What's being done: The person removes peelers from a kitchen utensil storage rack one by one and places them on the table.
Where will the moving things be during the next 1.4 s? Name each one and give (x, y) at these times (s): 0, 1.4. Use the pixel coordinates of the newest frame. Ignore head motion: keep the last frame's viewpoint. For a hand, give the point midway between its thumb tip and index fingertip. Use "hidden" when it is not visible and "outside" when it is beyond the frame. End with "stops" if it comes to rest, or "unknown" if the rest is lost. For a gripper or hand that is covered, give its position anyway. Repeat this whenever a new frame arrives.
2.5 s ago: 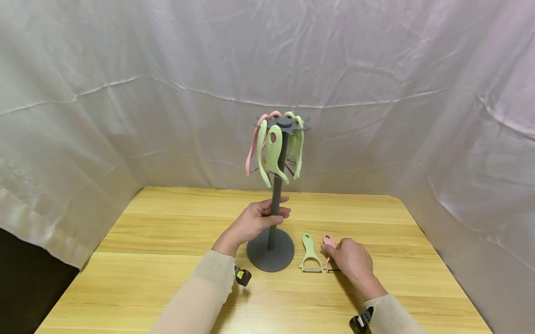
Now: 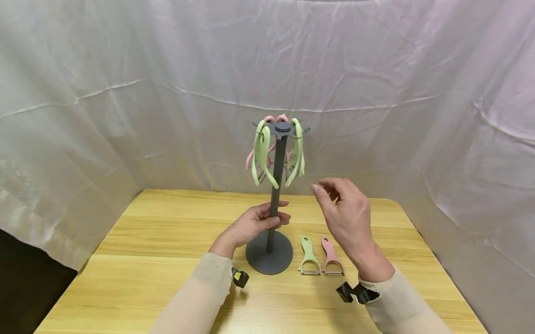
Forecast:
right hand: (317, 186) (299, 153)

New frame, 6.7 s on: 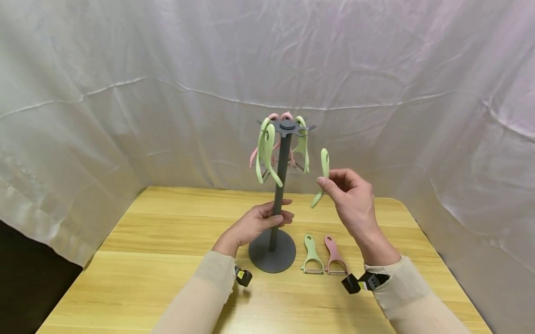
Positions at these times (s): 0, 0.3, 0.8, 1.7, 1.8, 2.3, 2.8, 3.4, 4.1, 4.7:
light green peeler: (324, 178) (324, 186) (325, 194) (329, 207) (330, 209) (336, 218) (339, 228) (349, 243) (354, 252) (354, 253)
right hand: (323, 178) (323, 185) (323, 194) (328, 207) (329, 208) (335, 217) (339, 228) (349, 243) (356, 253) (357, 256)

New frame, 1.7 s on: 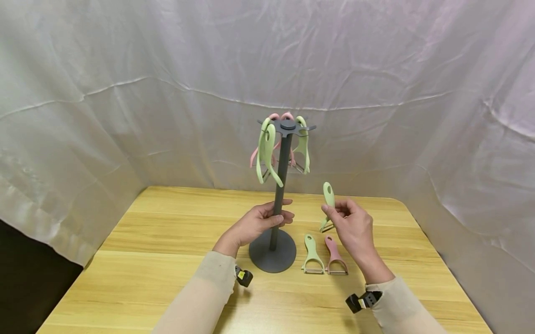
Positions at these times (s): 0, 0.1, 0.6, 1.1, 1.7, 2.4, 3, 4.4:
light green peeler: (329, 207) (330, 209) (336, 218) (339, 227) (349, 243) (354, 252) stops
right hand: (328, 207) (329, 208) (336, 217) (339, 228) (349, 243) (356, 253) stops

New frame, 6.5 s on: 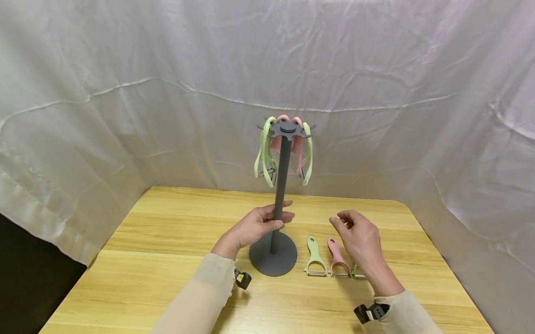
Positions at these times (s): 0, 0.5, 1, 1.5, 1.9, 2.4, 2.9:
right hand: (337, 217) (330, 203) (326, 189) (323, 176) (324, 163) (315, 153) (309, 150)

